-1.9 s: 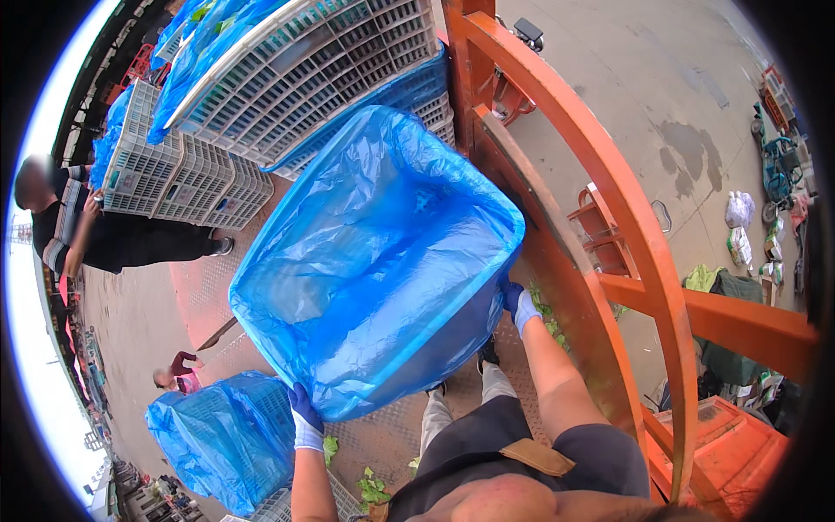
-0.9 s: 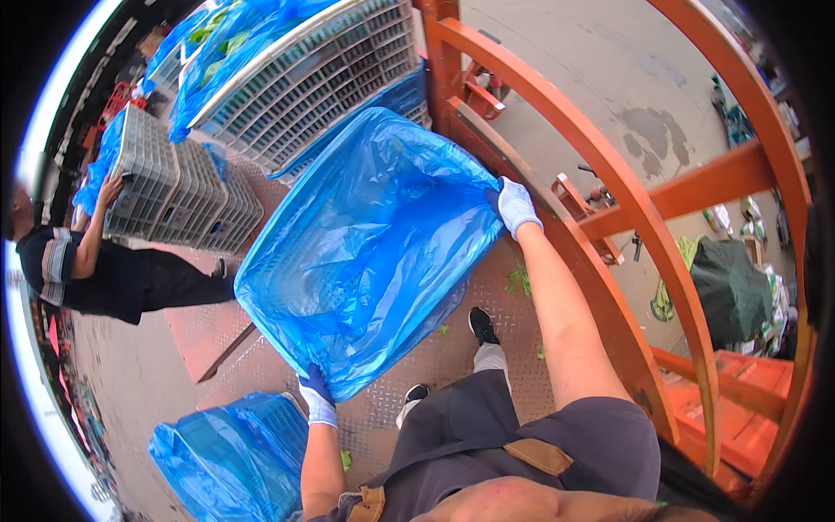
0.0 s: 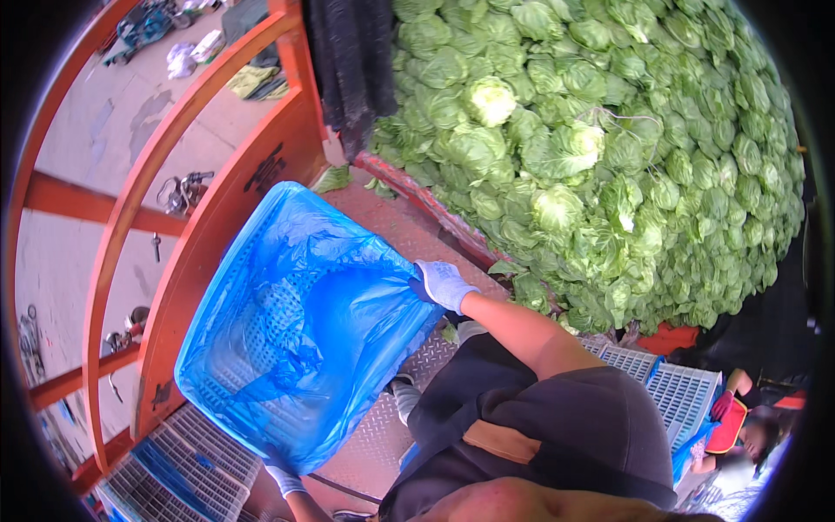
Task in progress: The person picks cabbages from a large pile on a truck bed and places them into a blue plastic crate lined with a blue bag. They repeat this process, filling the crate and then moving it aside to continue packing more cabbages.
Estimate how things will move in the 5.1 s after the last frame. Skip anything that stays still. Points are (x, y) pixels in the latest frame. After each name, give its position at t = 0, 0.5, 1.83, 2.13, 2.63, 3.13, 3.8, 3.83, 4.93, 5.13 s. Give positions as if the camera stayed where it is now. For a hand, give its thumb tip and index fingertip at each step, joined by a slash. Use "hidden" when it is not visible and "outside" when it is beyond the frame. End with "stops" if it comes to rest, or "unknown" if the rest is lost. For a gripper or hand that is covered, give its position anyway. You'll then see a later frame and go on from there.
crate lined with a blue bag: (303, 326) (371, 260) (391, 241) (391, 241) (391, 241) (391, 241) (391, 241) (391, 241) (396, 243) (395, 225)
knotted pale rope: (624, 120) (624, 120) (624, 120) (613, 115) hidden hidden (415, 218) (401, 218) (461, 302) (453, 286)
left hand: (266, 444)/(263, 437) (319, 389)/(317, 385) (334, 396)/(301, 402) (481, 301)/(450, 282) (635, 70)/outside outside (342, 423)/(343, 420) (326, 416)/(328, 416) (374, 368)/(377, 364) (362, 365)/(364, 364)
right hand: (410, 281)/(415, 271) (469, 187)/(471, 181) (600, 128)/(599, 112) (610, 108)/(605, 108) unknown

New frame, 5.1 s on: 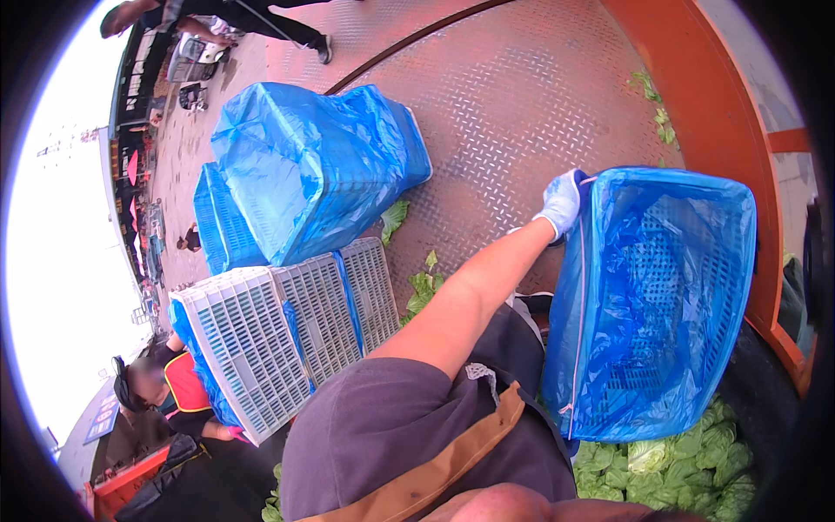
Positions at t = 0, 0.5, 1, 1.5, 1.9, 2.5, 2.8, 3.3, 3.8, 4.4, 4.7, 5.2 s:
crate lined with a blue bag: (648, 307) (645, 296) (651, 302) (652, 262) (645, 281) (645, 276) (645, 276) (645, 276) (645, 288) (653, 285) stops
small pale cabbage: (648, 455) (648, 455) (648, 455) (648, 455) (648, 455) (648, 455) (648, 455) (622, 477) (677, 334) (686, 348) stops
large pale leafy cabbage: (555, 478) (555, 478) (555, 478) (555, 478) (555, 478) (555, 478) (555, 478) (555, 478) (555, 478) (555, 478) (543, 488) (647, 381)
left hand: (585, 181)/(580, 182) (586, 141)/(590, 142) (591, 112)/(575, 99) (559, 88)/(551, 91) (553, 123)/(533, 139) (672, 214)/(647, 205) (680, 422)/(690, 419) (620, 466)/(657, 440) (657, 335)/(683, 307) (615, 456)/(628, 452) (533, 488)/(551, 490) (683, 375)/(665, 380)
right hand: (582, 426)/(576, 420) (557, 418)/(560, 416) (588, 416)/(591, 423) (606, 389)/(612, 397) (610, 400)/(613, 401) (620, 441)/(617, 446) (648, 464)/(641, 438) (600, 479)/(620, 461) (613, 412)/(619, 417) (544, 488)/(535, 490) (524, 494)/(536, 486) (608, 455)/(612, 453)

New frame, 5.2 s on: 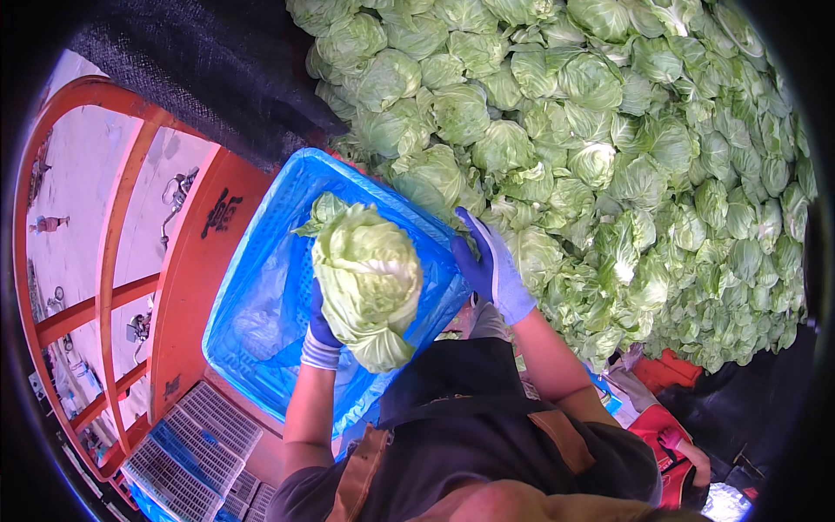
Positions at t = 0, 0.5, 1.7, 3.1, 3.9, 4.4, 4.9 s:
crate lined with a blue bag: (326, 298) (326, 294) (333, 285) (333, 287) (333, 287) (331, 283) (330, 270)
large pale leafy cabbage: (368, 281) (377, 272) (393, 257) stops
round green cabbage: (532, 257) (532, 257) (349, 259) hidden (349, 258) (349, 258) hidden
green cabbage: (428, 180) (428, 180) (428, 180) (427, 187) (287, 266) (306, 239) (305, 245)
left hand: (322, 273)/(354, 252) (376, 262)/(347, 253) (342, 266)/(314, 265) (393, 159)/(402, 170) (321, 286)/(265, 278) (326, 253)/(290, 239) (395, 222)/(373, 195)
right hand: (464, 238)/(468, 212) (430, 249)/(433, 239) (447, 239)/(450, 234) (462, 157)/(444, 168) (415, 208)/(418, 181) (400, 232)/(404, 229) (504, 122)/(520, 120)

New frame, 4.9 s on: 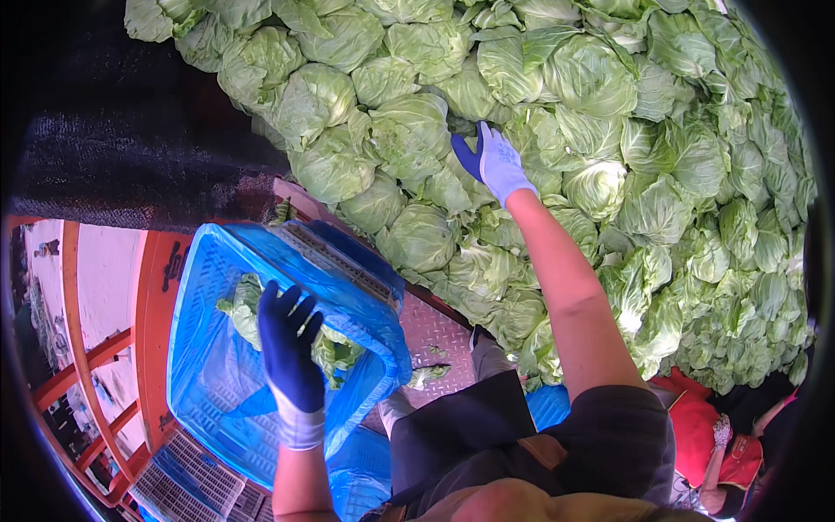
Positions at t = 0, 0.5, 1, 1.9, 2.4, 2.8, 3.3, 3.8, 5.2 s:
green cabbage: (502, 154) (464, 167) (256, 417) (324, 375) stops
loose cabbage leaves: hidden hidden hidden (634, 312) (634, 312) (634, 312) (589, 344) (474, 392) hidden
large light green cabbage: hidden hidden hidden (655, 321) (655, 321) (655, 321) (655, 321) (655, 321) (639, 344)
left hand: (300, 319)/(275, 283) (431, 184)/(428, 167) (236, 459)/(212, 382) (265, 339)/(244, 313) (629, 338)/(654, 287) (545, 353)/(546, 348) (582, 320)/(587, 287) (475, 381)/(474, 360) (621, 323)/(612, 293)
right hand: (454, 137)/(480, 128) (483, 141)/(495, 132) (304, 394)/(295, 364) (632, 242)/(651, 231) (670, 324)/(661, 324) (661, 325)/(653, 321) (605, 379)/(605, 373) (485, 371)/(483, 359) (687, 354)/(677, 328)

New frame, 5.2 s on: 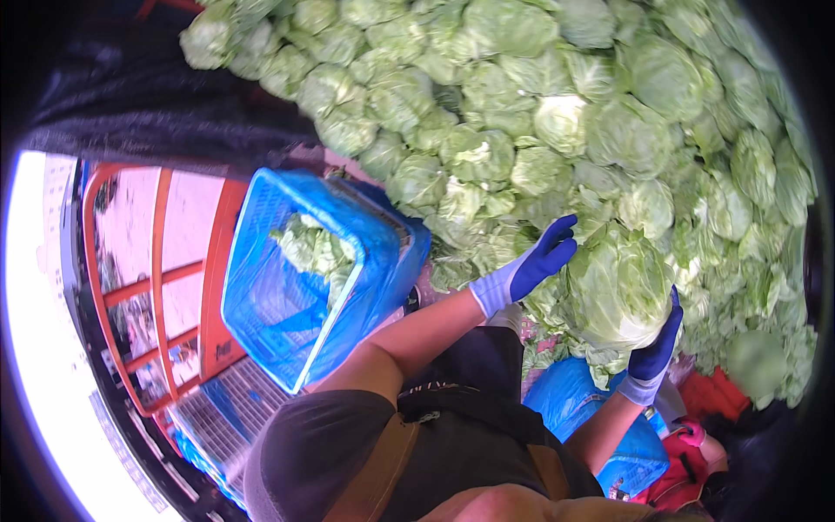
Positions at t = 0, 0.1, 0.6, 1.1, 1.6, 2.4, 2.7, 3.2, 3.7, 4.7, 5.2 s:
large light green cabbage: (618, 290) (551, 256) (290, 321) (339, 299) (313, 292) stops
green cabbage: (480, 154) (480, 154) (480, 154) (480, 154) (480, 154) (494, 203) (392, 240) (312, 281) (324, 204) (287, 223) (287, 223)
round light green cabbage: (630, 134) (630, 134) (630, 134) (630, 134) (630, 134) (630, 134) (630, 134) (630, 134) (630, 134) (610, 168) (312, 270)
left hand: (571, 248)/(576, 224) (499, 226)/(516, 202) (254, 327)/(268, 311) (313, 301)/(313, 310) (434, 151)/(424, 140) (427, 194)/(430, 174) (338, 276)/(334, 241) (274, 323)/(288, 292) (306, 202)/(305, 202) (565, 142)/(588, 152) (286, 277)/(304, 259)
right hand: (669, 305)/(661, 275) (606, 265)/(599, 233) (361, 238)/(370, 207) (358, 240)/(364, 226) (534, 177)/(523, 177) (541, 189)/(515, 178) (453, 209)/(429, 204) (324, 245)/(314, 246) (423, 225)/(427, 210) (647, 193)/(650, 178) (387, 231)/(385, 200)

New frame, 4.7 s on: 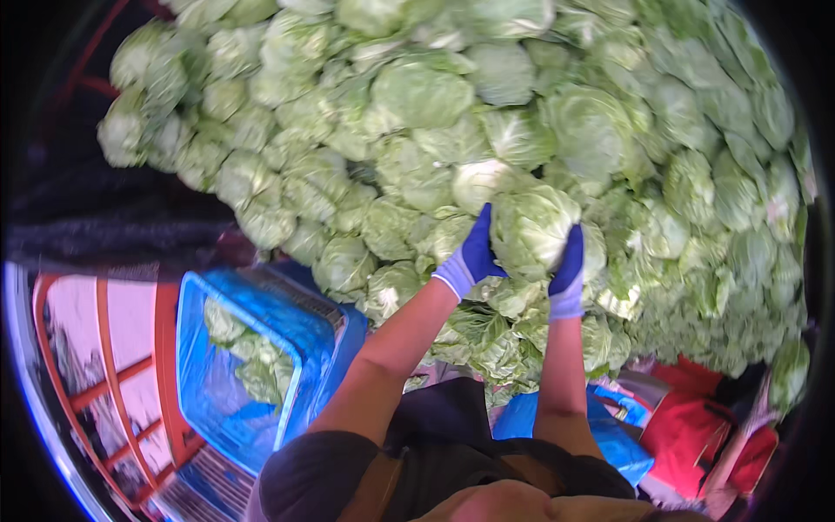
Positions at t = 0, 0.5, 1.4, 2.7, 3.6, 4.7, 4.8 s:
crate lined with a blue bag: (265, 365) (265, 365) (260, 373) (251, 360) (251, 360) (249, 366) (243, 366)
round light green cabbage: (535, 232) (249, 376) (236, 368) hidden (231, 367) stops
cabbage with a loose outer leaf: (587, 130) hidden hidden (569, 152) (226, 443) (274, 412) (267, 409)
left hand: (485, 215)/(511, 214) (233, 378)/(246, 359) (244, 368)/(232, 373) (516, 135)/(546, 136) (221, 430)/(234, 418) (273, 407)/(260, 401) (270, 408)/(257, 403)
right hand: (575, 248)/(578, 230) (318, 340)/(310, 309) (303, 331)/(311, 317) (605, 167)/(608, 161) (254, 416)/(259, 410) (305, 356)/(306, 332) (303, 358)/(310, 331)

